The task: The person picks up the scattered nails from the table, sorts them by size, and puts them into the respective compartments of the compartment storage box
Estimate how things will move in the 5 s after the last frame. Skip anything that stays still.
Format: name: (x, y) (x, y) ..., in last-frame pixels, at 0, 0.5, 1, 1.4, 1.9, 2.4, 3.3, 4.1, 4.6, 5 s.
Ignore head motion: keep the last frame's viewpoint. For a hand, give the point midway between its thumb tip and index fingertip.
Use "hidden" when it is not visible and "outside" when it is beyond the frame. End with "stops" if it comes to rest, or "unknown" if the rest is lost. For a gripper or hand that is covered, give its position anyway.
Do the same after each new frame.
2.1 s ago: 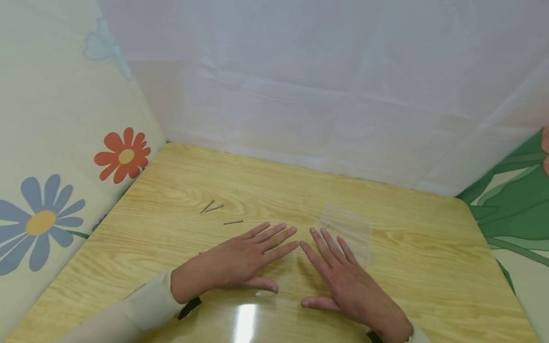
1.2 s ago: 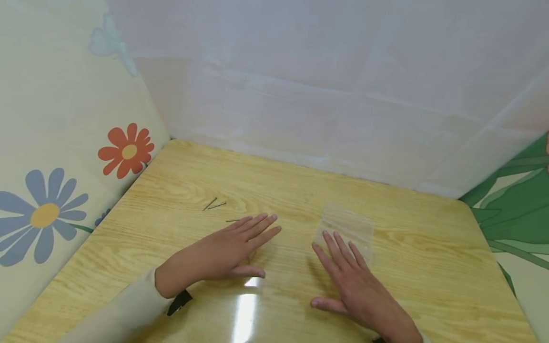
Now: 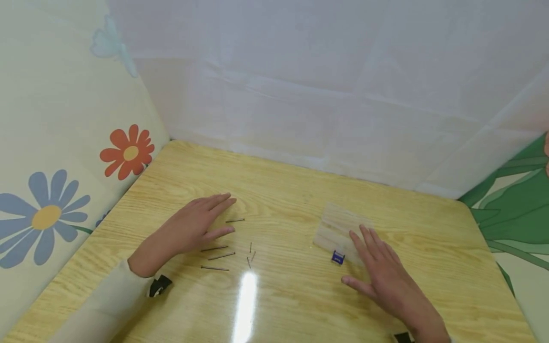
medium dark nail: (211, 204) (211, 204) (211, 204) (211, 204) (211, 204) (211, 204) (212, 203) (211, 204) (211, 200) (225, 201)
left hand: (224, 215) (209, 208) (198, 206) (197, 206) (197, 207) (192, 208) (190, 210) (191, 211) (194, 208) (206, 208)
right hand: (337, 255) (347, 250) (355, 248) (360, 248) (358, 247) (358, 247) stops

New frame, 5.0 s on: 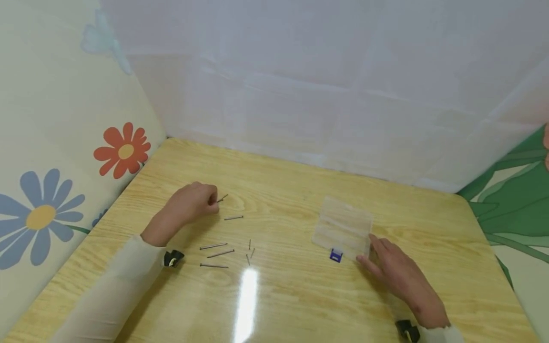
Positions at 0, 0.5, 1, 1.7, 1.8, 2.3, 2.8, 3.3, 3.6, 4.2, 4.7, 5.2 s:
medium dark nail: (222, 198) (252, 209) (280, 217) (311, 229) (314, 229) (325, 238) stops
left hand: (204, 206) (232, 214) (258, 219) (286, 228) (290, 229) (306, 234) (300, 235) (287, 232) (269, 226) (235, 218) (223, 217) (219, 218)

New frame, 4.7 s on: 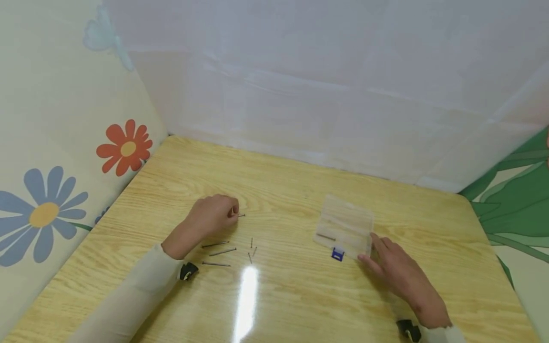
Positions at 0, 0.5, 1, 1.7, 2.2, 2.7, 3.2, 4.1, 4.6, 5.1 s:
medium dark nail: (239, 215) (238, 217) (237, 217) (238, 216) (237, 215) (243, 215) (257, 220) (291, 232) (310, 233) (324, 233)
left hand: (225, 215) (221, 216) (220, 217) (218, 220) (218, 220) (224, 220) (239, 223) (271, 233) (288, 234) (303, 235)

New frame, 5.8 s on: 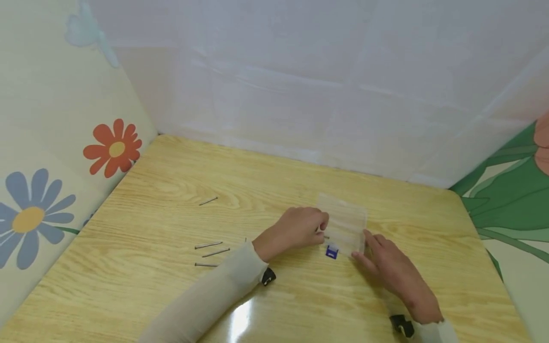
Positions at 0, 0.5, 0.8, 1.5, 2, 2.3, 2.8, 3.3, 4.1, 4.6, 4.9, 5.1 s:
left hand: (310, 233) (293, 232) (280, 227) (228, 209) (200, 202) (197, 202) (195, 204) (194, 205) (193, 209) (194, 210) stops

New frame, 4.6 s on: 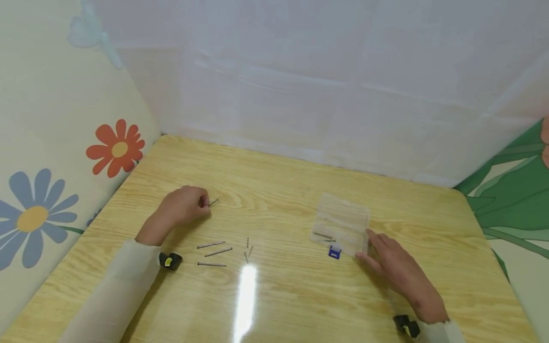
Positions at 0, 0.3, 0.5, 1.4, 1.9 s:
medium dark nail: (212, 203) (213, 201) (216, 203) (274, 218) (305, 223)
left hand: (197, 210) (197, 209) (200, 210) (256, 222) (284, 227)

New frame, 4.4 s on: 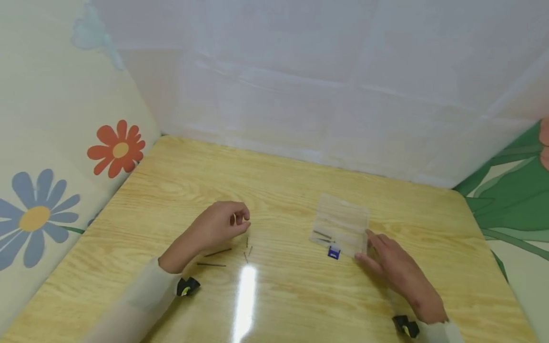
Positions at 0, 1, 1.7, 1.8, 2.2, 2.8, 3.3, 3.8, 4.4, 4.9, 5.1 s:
long dark nail: (211, 245) (211, 245) (213, 245) (213, 244) (211, 242) (213, 239) (236, 235) (264, 231) (296, 224) (320, 221) (327, 222)
left hand: (239, 224) (201, 240) (195, 246) (195, 246) (193, 247) (194, 244) (215, 240) (245, 234) (276, 226) (299, 224) (306, 223)

